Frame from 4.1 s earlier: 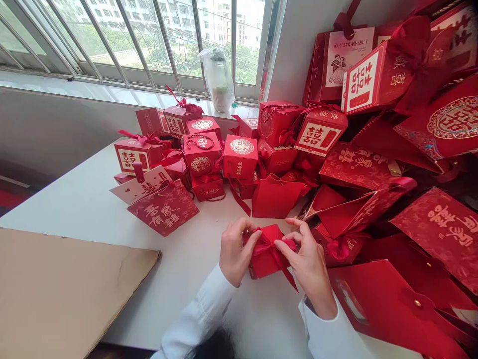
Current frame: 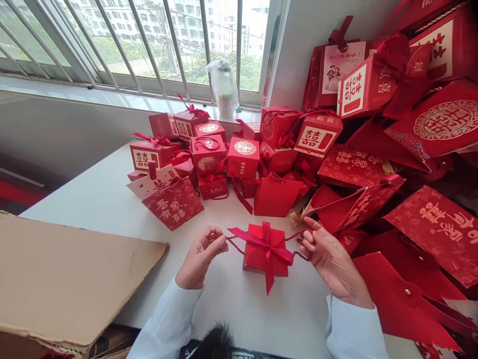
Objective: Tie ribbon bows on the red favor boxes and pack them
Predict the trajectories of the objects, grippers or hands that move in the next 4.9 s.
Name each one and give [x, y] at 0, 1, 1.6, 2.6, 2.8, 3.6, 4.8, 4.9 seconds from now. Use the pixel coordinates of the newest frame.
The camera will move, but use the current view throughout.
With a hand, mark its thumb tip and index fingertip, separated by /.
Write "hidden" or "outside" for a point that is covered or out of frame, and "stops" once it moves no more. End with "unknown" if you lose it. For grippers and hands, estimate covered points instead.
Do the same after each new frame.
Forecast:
red favor box with ribbon bow and cord handles: [265, 251] [267, 254] [256, 258] [256, 260] [256, 259] [271, 253] [271, 222] [273, 222]
left hand: [227, 236]/[222, 239] [235, 241]/[237, 244] [233, 237]/[233, 238] [218, 268]/[217, 292] [203, 276]/[219, 299] [269, 239]/[278, 254] [271, 235]/[247, 185] [269, 234]/[247, 185]
right hand: [313, 230]/[306, 219] [306, 224]/[304, 210] [270, 246]/[262, 237] [258, 267]/[250, 257] [258, 267]/[251, 259] [265, 247]/[269, 211] [287, 197]/[289, 182] [288, 196]/[288, 182]

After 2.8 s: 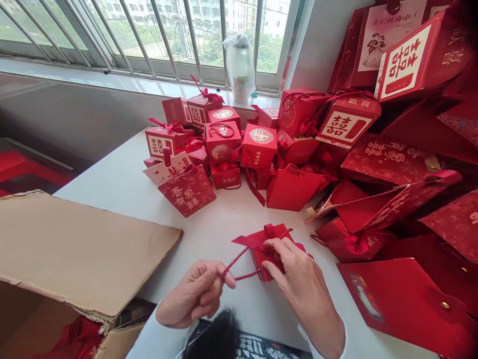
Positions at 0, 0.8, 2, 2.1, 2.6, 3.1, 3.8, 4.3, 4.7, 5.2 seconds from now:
red favor box with ribbon bow and cord handles: [270, 251] [289, 247] [287, 215] [290, 215] [285, 212] [284, 214] [293, 215] [295, 225] [283, 232] [280, 230]
left hand: [218, 264]/[233, 288] [287, 233]/[296, 249] [286, 228]/[262, 175] [284, 227]/[262, 175] [281, 232]/[261, 182] [281, 232]/[261, 182] [273, 193]/[268, 197] [284, 203]/[285, 192] [268, 218]/[272, 219] [270, 211]/[269, 208]
right hand: [271, 259]/[264, 250] [283, 241]/[287, 204] [310, 190]/[312, 173] [311, 188]/[310, 173] [343, 209]/[329, 201] [309, 216]/[308, 206] [335, 197]/[337, 181] [321, 205]/[316, 184] [323, 220]/[317, 205] [312, 227]/[306, 219]

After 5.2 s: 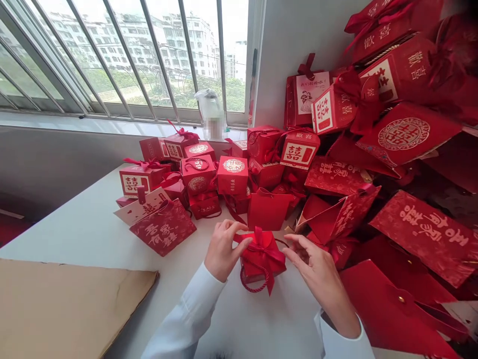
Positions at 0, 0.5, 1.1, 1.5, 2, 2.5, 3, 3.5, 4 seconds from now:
red favor box with ribbon bow and cord handles: [261, 256] [259, 258] [260, 259] [264, 258] [264, 258] [262, 259] [260, 260] [265, 283] [269, 281]
left hand: [249, 238]/[248, 235] [247, 237]/[244, 236] [250, 235]/[254, 236] [260, 249]/[261, 253] [261, 251]/[263, 252] [268, 281]/[260, 272] [242, 275]/[237, 285] [261, 284]/[268, 269] [275, 312]/[277, 272]
right hand: [287, 248]/[283, 241] [280, 249]/[283, 233] [276, 252]/[278, 235] stops

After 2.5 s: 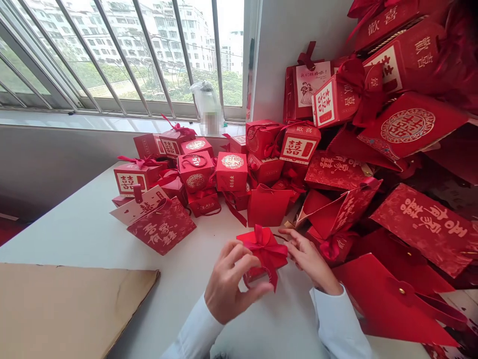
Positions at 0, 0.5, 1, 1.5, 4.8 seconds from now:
red favor box with ribbon bow and cord handles: [264, 255] [262, 256] [268, 280] [272, 277] hidden
left hand: [270, 277]/[262, 268] [244, 272]/[240, 282] [264, 281]/[271, 266] [278, 308]/[280, 268] unknown

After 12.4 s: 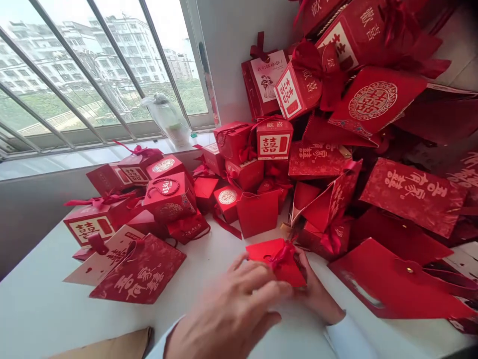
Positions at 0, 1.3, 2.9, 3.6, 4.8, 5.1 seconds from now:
red favor box with round gold emblem and ribbon: [275, 265] [259, 263] [271, 270] [276, 271] [271, 267] [274, 265]
left hand: [280, 305]/[294, 296] [256, 254]/[258, 259] [273, 265]/[269, 264] [257, 267]/[274, 264] [267, 283]/[262, 276] [256, 264]/[260, 277]

